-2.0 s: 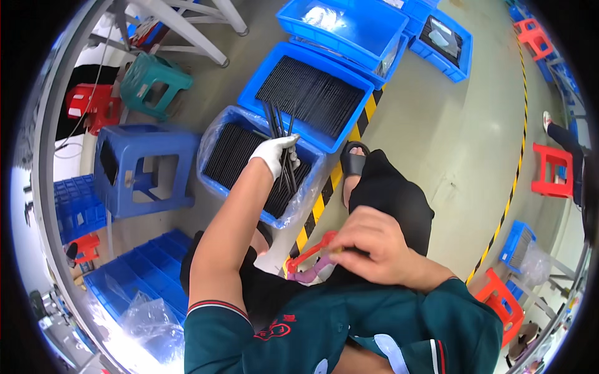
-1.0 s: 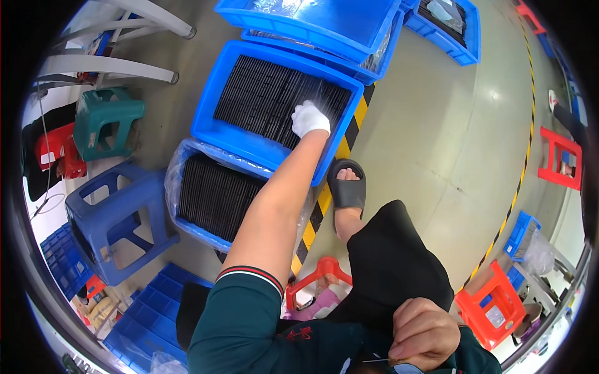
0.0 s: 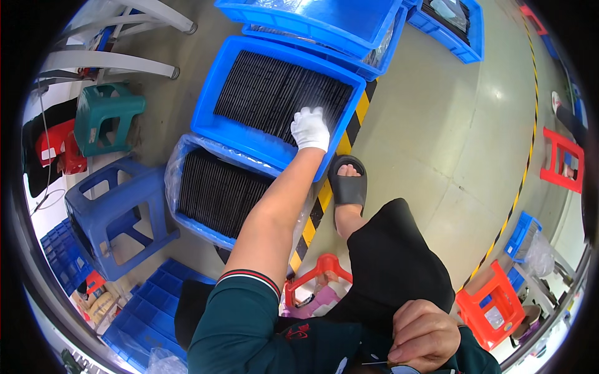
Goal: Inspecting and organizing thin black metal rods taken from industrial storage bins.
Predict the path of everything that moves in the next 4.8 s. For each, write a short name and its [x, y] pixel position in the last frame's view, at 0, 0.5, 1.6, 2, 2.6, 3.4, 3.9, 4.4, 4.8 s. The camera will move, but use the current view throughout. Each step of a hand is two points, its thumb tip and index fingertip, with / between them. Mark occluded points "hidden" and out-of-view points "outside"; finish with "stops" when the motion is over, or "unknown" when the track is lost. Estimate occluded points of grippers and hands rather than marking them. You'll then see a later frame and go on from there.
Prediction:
bundle of thin black rods: hidden hidden hidden hidden [234, 219] [195, 325] [173, 342] [168, 346] [192, 347]
small metal pick tool with yellowish handle: [382, 363] [380, 366] outside outside [330, 364] [240, 332] [183, 337] [193, 354] [135, 336]
left hand: [321, 119]/[318, 109] [320, 123]/[324, 115] [239, 203]/[226, 193] [227, 191]/[225, 190] [234, 211]/[233, 203] [165, 324]/[158, 315] [153, 346]/[145, 336] [159, 348]/[141, 330] [191, 357]/[178, 331]
right hand: [394, 367]/[394, 358] [391, 369]/[389, 358] outside/[338, 372] outside/[334, 372] [333, 364]/[330, 362] [248, 339]/[241, 328] [195, 345]/[190, 336] [199, 360]/[191, 352] [139, 343]/[130, 329]

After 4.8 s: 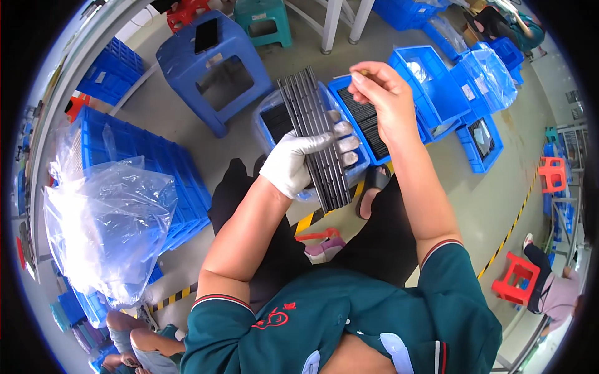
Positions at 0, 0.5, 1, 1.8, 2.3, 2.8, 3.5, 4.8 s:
small metal pick tool with yellowish handle: [354, 74] [330, 112] [326, 119] [326, 119] [320, 117] [323, 113] [315, 124] [314, 119]
left hand: [328, 133]/[334, 115] [326, 140]/[332, 126] [326, 140]/[330, 127] [327, 138]/[329, 127] [325, 134]/[327, 123] stops
right hand: [357, 76]/[352, 71] [328, 112]/[331, 109] [331, 117]/[332, 113] [332, 118]/[331, 116] [328, 116]/[330, 114] [328, 113]/[329, 106] [320, 123]/[323, 117] [321, 118]/[321, 112]

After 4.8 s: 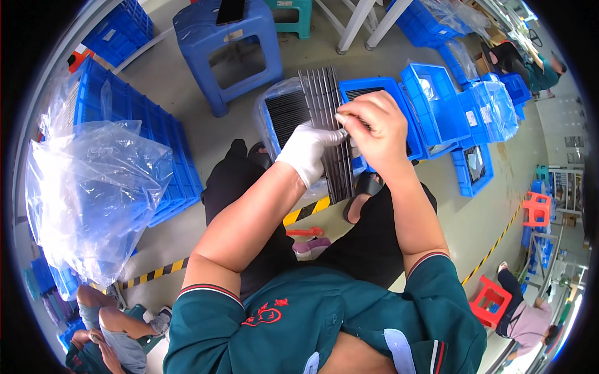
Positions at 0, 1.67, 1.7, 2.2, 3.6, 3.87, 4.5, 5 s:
bundle of thin black rods: [328, 135] [331, 134] [331, 134] [330, 133] [350, 153] [343, 146] [336, 136] [337, 137]
small metal pick tool with yellowish handle: [338, 115] [327, 116] [325, 116] [334, 116] [351, 79] [361, 76] [342, 119] [337, 123]
left hand: [343, 132]/[346, 121] [341, 126]/[344, 121] [339, 123]/[344, 121] [341, 129]/[345, 117] [366, 157]/[375, 143] [360, 147]/[368, 135] [350, 133]/[352, 124] [347, 134]/[351, 126]
right hand: [345, 116]/[347, 110] [333, 118]/[335, 113] [332, 119]/[334, 115] [341, 118]/[341, 115] [350, 82]/[348, 74] [361, 81]/[361, 75] [345, 122]/[348, 117] [341, 125]/[346, 123]

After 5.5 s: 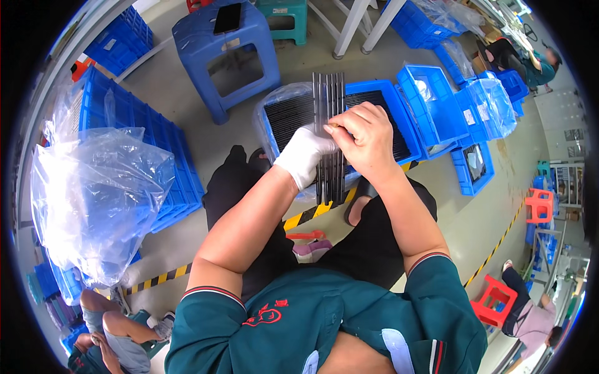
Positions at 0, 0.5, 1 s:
left hand: [340, 139]/[343, 132] [346, 138]/[343, 121] [342, 129]/[341, 119]

